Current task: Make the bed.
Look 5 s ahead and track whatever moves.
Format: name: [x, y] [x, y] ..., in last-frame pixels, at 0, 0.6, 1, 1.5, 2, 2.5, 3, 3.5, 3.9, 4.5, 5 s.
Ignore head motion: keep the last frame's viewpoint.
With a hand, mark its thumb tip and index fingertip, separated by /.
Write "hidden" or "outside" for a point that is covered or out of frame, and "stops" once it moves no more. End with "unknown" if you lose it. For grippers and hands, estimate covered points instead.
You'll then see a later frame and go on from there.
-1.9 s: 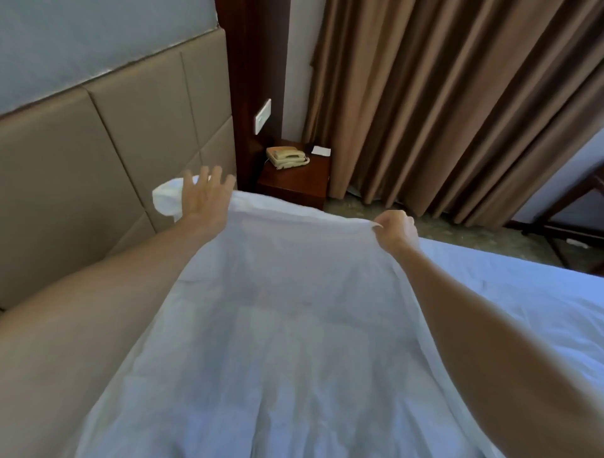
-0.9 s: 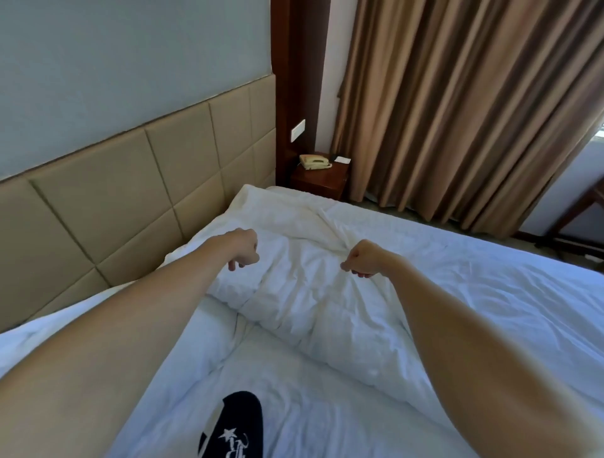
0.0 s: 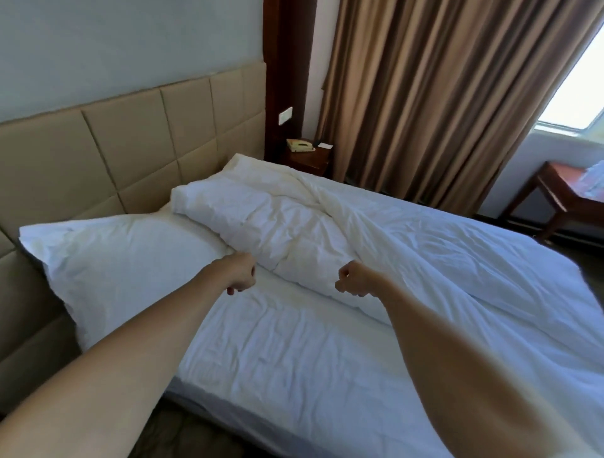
white duvet: [387, 250] [387, 250] [387, 250] [387, 250] [524, 350] [552, 370] outside outside outside outside outside
left hand: [247, 277]/[245, 286] [434, 395]/[429, 403] [558, 447]/[548, 454] outside outside outside outside outside outside outside outside
right hand: [345, 286]/[351, 285] [577, 417]/[601, 418] outside outside outside outside outside outside outside outside outside

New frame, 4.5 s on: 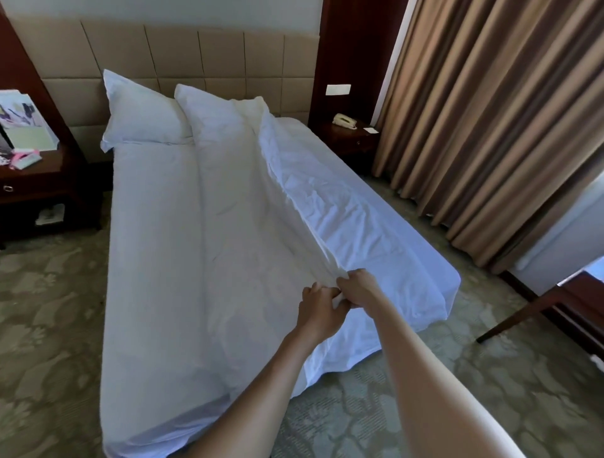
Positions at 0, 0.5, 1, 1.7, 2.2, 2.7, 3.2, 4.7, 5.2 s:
white duvet: [293, 227] [309, 232] [328, 222] [377, 218] [275, 234] [275, 234] [275, 234] [296, 217] [190, 308]
left hand: [350, 295]/[352, 307] [419, 284]/[416, 289] [478, 243]/[472, 246] [512, 259]/[498, 267] [471, 216]/[471, 220] [456, 190]/[455, 193] [432, 176]/[433, 179] [360, 172]/[365, 176] [371, 156]/[369, 160]
right hand: [345, 282]/[343, 292] [408, 273]/[411, 282] [463, 237]/[473, 240] [500, 247]/[508, 249] [473, 207]/[483, 205] [451, 175]/[455, 170] [426, 163]/[431, 158] [342, 164]/[343, 165] [359, 140]/[360, 134]

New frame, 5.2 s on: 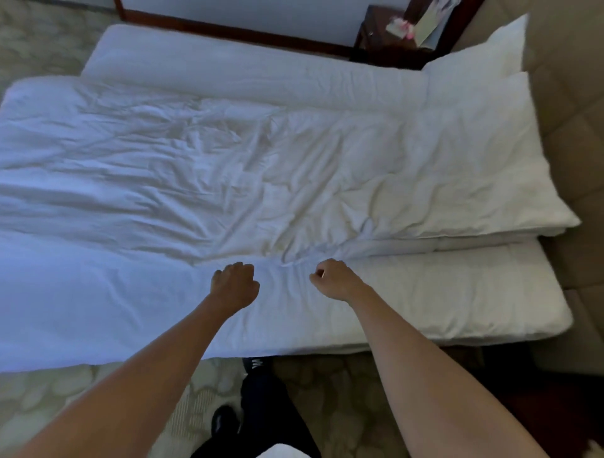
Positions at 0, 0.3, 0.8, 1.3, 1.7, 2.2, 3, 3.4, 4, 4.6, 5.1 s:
white duvet: [274, 175] [274, 175] [274, 175] [488, 158] [484, 163] [500, 154] [404, 150] [348, 167] [341, 168] [340, 174] [336, 184]
left hand: [250, 278]/[246, 277] [321, 265]/[315, 265] [492, 226]/[485, 224] [527, 225]/[525, 205] [521, 227]/[513, 213] [550, 176]/[540, 160] [440, 172]/[421, 170] [367, 186]/[353, 175] [346, 192]/[332, 185] [375, 199]/[358, 178] [354, 218]/[340, 202]
right hand: [316, 277]/[328, 281] [395, 258]/[406, 263] [533, 222]/[535, 224] [563, 204]/[563, 208] [550, 208]/[551, 229] [523, 191]/[524, 186] [409, 143]/[399, 130] [375, 162]/[373, 161] [376, 180]/[379, 163] [402, 191]/[411, 177] [374, 213]/[386, 196]

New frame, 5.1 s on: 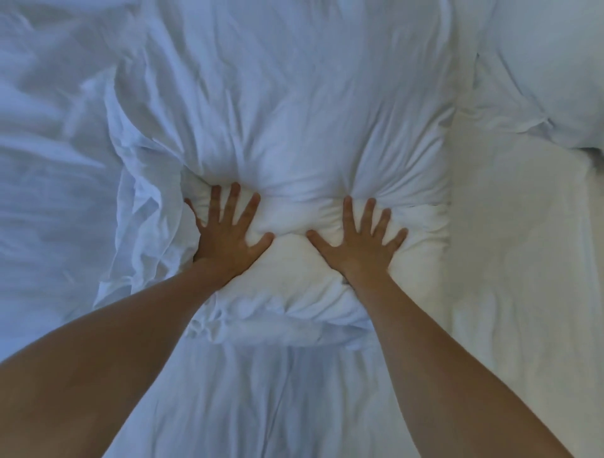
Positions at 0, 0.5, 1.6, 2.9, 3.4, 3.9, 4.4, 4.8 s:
white duvet: [236, 161] [225, 152] [275, 114] [207, 146] [85, 154] outside outside outside
left hand: [270, 236]/[255, 198] [303, 118]/[295, 56] [306, 70]/[287, 15] [216, 156]/[204, 117] [110, 256]/[110, 214] outside outside outside
right hand: [311, 231]/[350, 198] [336, 116]/[380, 81] [323, 78]/[364, 37] [207, 165]/[263, 145] [128, 247]/[179, 209] outside outside outside

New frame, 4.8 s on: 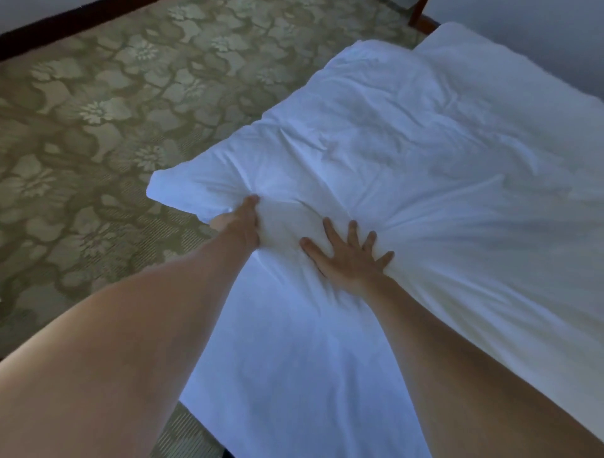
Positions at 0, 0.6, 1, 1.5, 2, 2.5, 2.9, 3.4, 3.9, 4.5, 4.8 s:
white duvet: [415, 194] outside outside outside outside outside outside outside outside [595, 293] outside
left hand: [263, 197]/[250, 210] [558, 288]/outside outside outside outside outside outside/[589, 367] outside outside outside outside/[603, 205]
right hand: [303, 241]/[329, 218] outside outside outside outside outside outside outside outside outside outside

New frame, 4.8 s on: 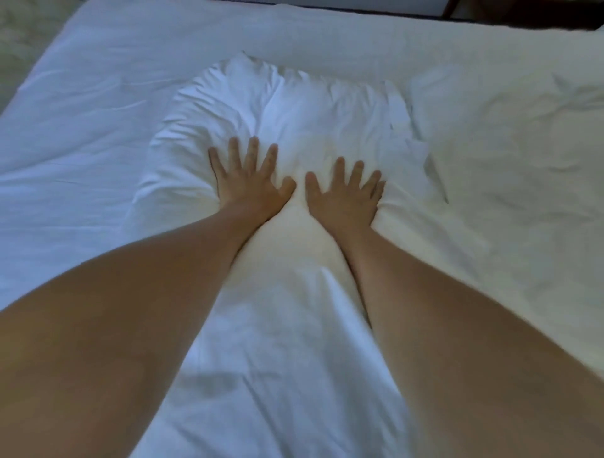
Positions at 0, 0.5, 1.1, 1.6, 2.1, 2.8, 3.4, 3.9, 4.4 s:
white duvet: [349, 246] [441, 342] [435, 343] outside outside outside outside outside outside
left hand: [290, 177]/[272, 143] [231, 359]/[198, 296] [155, 398]/[109, 398] [316, 356]/[191, 360] unknown
right hand: [310, 178]/[343, 159] [314, 359]/[354, 295] [344, 414]/[407, 340] [535, 427]/[512, 347] unknown

